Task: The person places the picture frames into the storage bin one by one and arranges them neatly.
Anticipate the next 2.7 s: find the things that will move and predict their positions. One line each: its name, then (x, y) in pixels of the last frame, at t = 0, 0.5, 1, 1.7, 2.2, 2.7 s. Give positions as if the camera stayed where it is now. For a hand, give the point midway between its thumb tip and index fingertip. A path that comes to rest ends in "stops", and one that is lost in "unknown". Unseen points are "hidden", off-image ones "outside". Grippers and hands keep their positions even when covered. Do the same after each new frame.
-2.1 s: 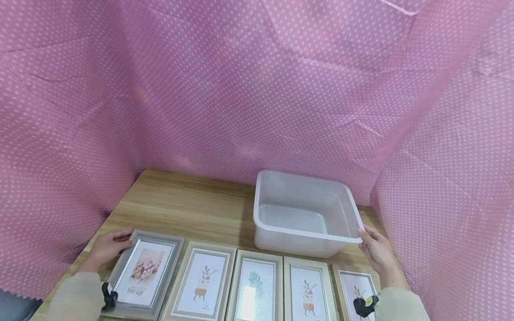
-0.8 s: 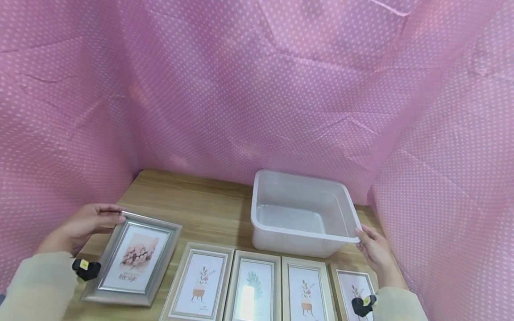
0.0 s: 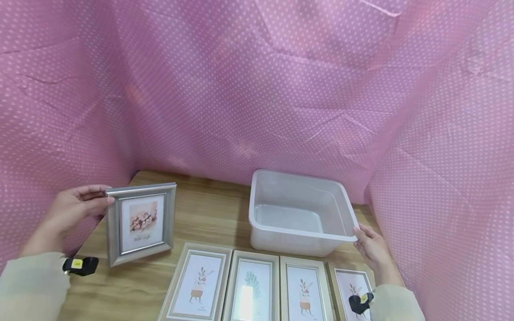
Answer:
silver frame with pink flower picture: (142, 223) (157, 211) (179, 191) (207, 158) (242, 164) (269, 165)
left hand: (109, 196) (122, 186) (143, 169) (170, 143) (206, 146) (240, 149)

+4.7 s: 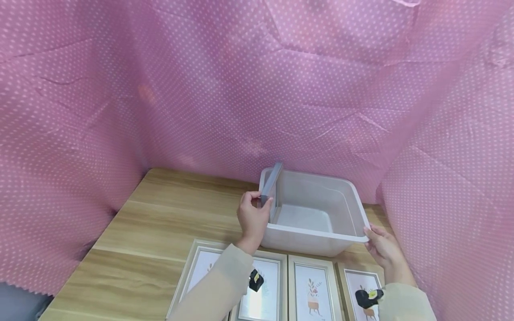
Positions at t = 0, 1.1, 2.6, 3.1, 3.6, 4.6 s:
left hand: (263, 196) (264, 205) (263, 211) (263, 208) (260, 208) (219, 224)

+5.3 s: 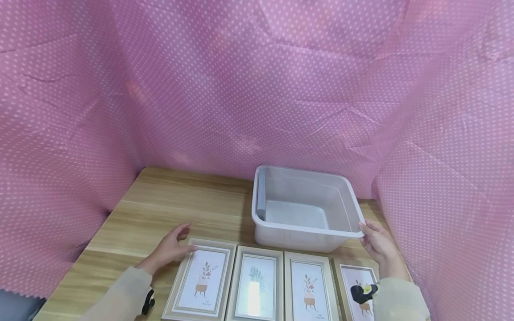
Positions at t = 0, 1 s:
left hand: (191, 234) (188, 245)

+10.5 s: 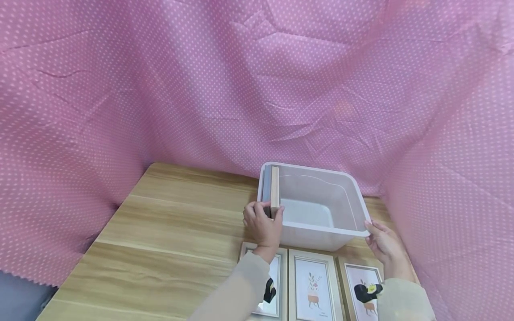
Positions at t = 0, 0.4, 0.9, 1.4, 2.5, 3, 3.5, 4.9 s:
left hand: (272, 205) (270, 206) (266, 208) (254, 215) (251, 248) (246, 247) (244, 250) (251, 240)
right hand: (360, 218) (362, 223) (365, 219) (361, 210) (365, 207) (365, 210) (366, 215) (368, 210)

